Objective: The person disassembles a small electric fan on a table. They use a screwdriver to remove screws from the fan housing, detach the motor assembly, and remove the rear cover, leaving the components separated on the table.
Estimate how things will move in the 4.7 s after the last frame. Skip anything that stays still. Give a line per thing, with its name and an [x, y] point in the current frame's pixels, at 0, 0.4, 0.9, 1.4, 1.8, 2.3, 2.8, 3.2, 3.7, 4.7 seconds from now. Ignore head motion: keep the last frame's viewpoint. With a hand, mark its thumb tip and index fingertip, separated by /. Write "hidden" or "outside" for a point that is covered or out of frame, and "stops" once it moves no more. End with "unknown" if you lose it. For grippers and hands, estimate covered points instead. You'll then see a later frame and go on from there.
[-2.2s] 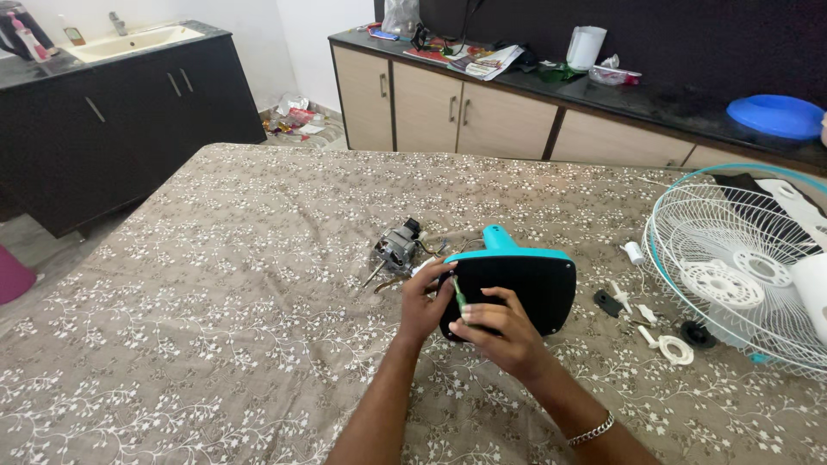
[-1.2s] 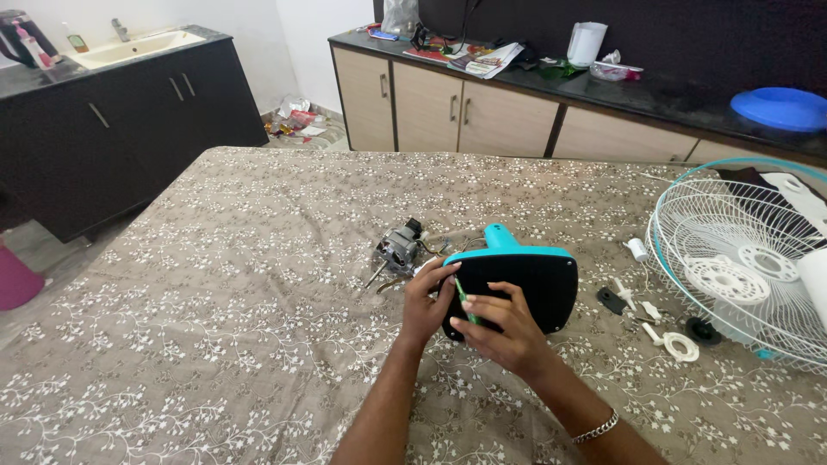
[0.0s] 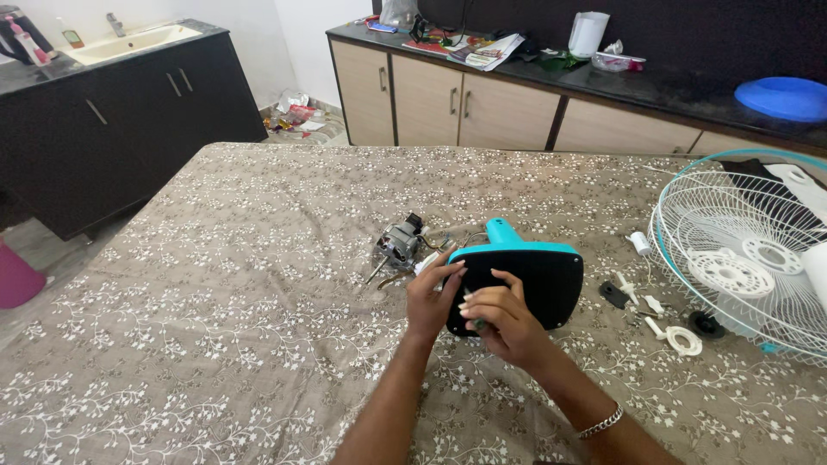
teal fan base with black bottom plate: [516, 288] [511, 286] [510, 285] [515, 286] [512, 284] [509, 286] [515, 277] [498, 227] [501, 232] [509, 239]
green-handled screwdriver: [476, 314] [506, 287] [480, 301] [501, 302] [583, 333] [597, 368] [603, 333] [543, 285] [513, 305] [505, 319]
left hand: [462, 274]/[459, 264] [461, 265]/[446, 269] [453, 271]/[455, 253] [474, 280]/[465, 278] [548, 349]/[547, 337] [476, 283]/[433, 264] [472, 285]/[463, 274] [462, 269]/[466, 258] [466, 277]/[469, 266] [474, 281]/[474, 266]
right hand: [469, 324]/[469, 313] [488, 289]/[493, 292] [467, 315]/[479, 299] [479, 301]/[476, 301] [557, 332]/[541, 329] [583, 376]/[586, 369] [596, 335]/[582, 325] [528, 294]/[526, 287] [497, 308]/[500, 298] [491, 322]/[496, 307]

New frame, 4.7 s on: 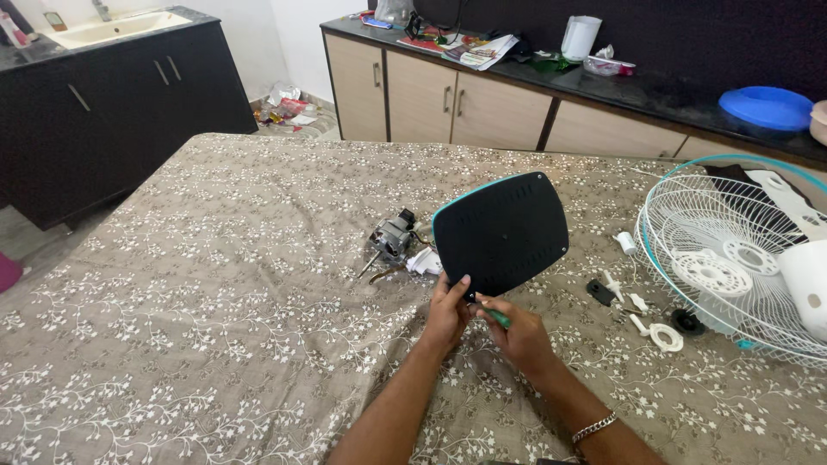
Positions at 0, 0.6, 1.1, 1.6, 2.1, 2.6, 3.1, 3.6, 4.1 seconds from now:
right hand: [480, 316]/[486, 302] [489, 314]/[490, 303] [483, 317]/[483, 301] [483, 321]/[487, 305] [494, 315]/[501, 302] [492, 315]/[498, 297] [489, 314]/[495, 302] [482, 326]/[488, 311] [476, 326]/[473, 317]

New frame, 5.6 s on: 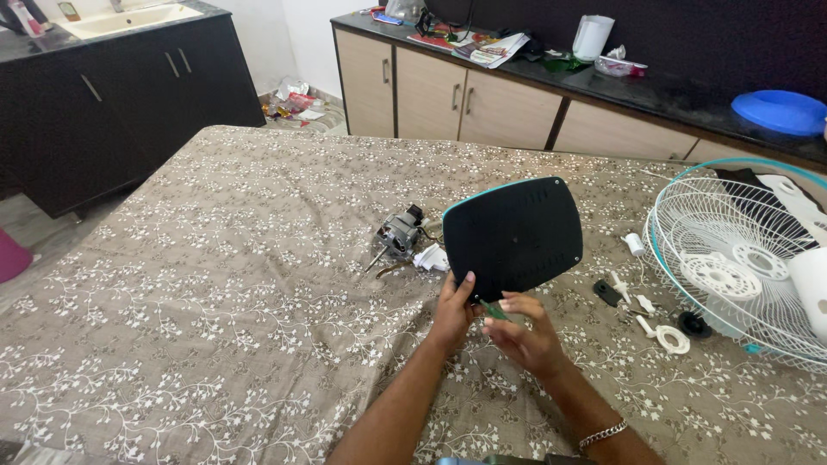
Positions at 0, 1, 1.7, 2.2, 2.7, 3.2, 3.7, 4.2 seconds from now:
teal fan base with black bottom plate: [513, 239] [513, 239] [516, 241] [517, 242] [531, 255] [533, 261] [529, 262] [510, 265]
green-handled screwdriver: [496, 313] [501, 314] [503, 318] [509, 316] [496, 307] [492, 312] [494, 313] [597, 345]
left hand: [469, 272]/[474, 262] [470, 275]/[475, 263] [472, 274]/[475, 263] [473, 275]/[474, 264] [486, 285]/[481, 270] [483, 283]/[483, 270] [480, 282]/[476, 268] [460, 269]/[448, 261]
right hand: [490, 326]/[490, 320] [497, 322]/[498, 313] [493, 324]/[494, 313] [503, 320]/[500, 309] [488, 312]/[499, 305] [488, 320]/[495, 306] [486, 320]/[490, 305] [579, 350]/[585, 345]

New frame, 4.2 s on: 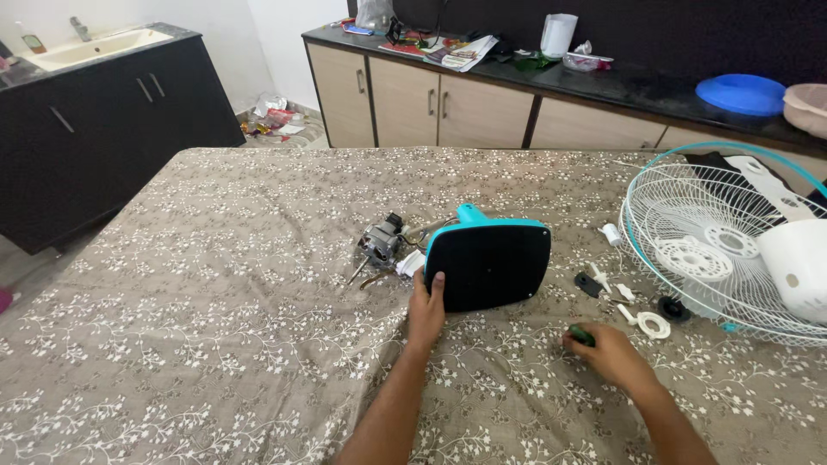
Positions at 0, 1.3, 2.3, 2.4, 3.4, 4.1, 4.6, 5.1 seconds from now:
teal fan base with black bottom plate: [488, 265] [457, 242] [442, 251] [444, 251] [450, 253] stops
green-handled screwdriver: [580, 336] [525, 274] [548, 293] [542, 301] [519, 311] [520, 318] stops
left hand: [440, 272]/[429, 266] [434, 269]/[426, 261] [485, 280]/[473, 266] [488, 282]/[476, 268] [491, 280]/[482, 271] [487, 283]/[483, 280] [487, 284]/[485, 282] [478, 278]/[482, 278]
right hand: [563, 342]/[569, 336] [511, 270]/[505, 272] [531, 293]/[534, 286] [524, 298]/[530, 295] [524, 301]/[514, 292] [520, 306]/[512, 317] [517, 308]/[504, 311] [515, 304]/[505, 307]

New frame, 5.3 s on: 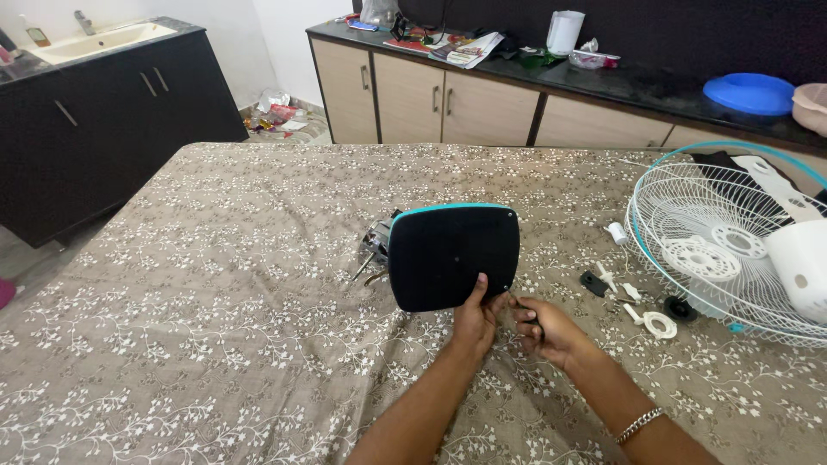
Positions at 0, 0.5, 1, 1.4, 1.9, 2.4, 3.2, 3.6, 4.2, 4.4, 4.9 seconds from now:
teal fan base with black bottom plate: [455, 257] [473, 260] [461, 256] [458, 255] [449, 250] [459, 251] [453, 248] [461, 250] stops
green-handled screwdriver: [527, 315] [520, 296] [515, 296] [519, 294] [539, 299] [546, 283] [540, 309] stops
left hand: [484, 275]/[486, 271] [495, 281]/[485, 267] [488, 277]/[481, 266] [487, 278]/[482, 267] [485, 276]/[483, 266] [494, 278]/[493, 269] [496, 280]/[485, 270] [501, 282]/[489, 269] stops
right hand: [521, 299]/[514, 304] [525, 304]/[533, 313] [513, 297]/[526, 304] [522, 298]/[521, 287] [544, 283]/[540, 278] [538, 289]/[533, 278] [522, 305]/[523, 291] [521, 307]/[524, 297] stops

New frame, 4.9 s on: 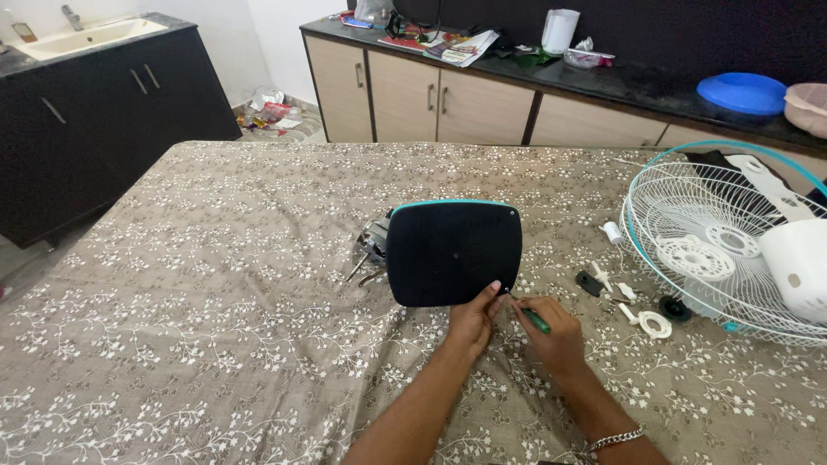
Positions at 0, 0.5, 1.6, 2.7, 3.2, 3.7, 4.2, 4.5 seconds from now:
green-handled screwdriver: [531, 315] [527, 305] [521, 305] stops

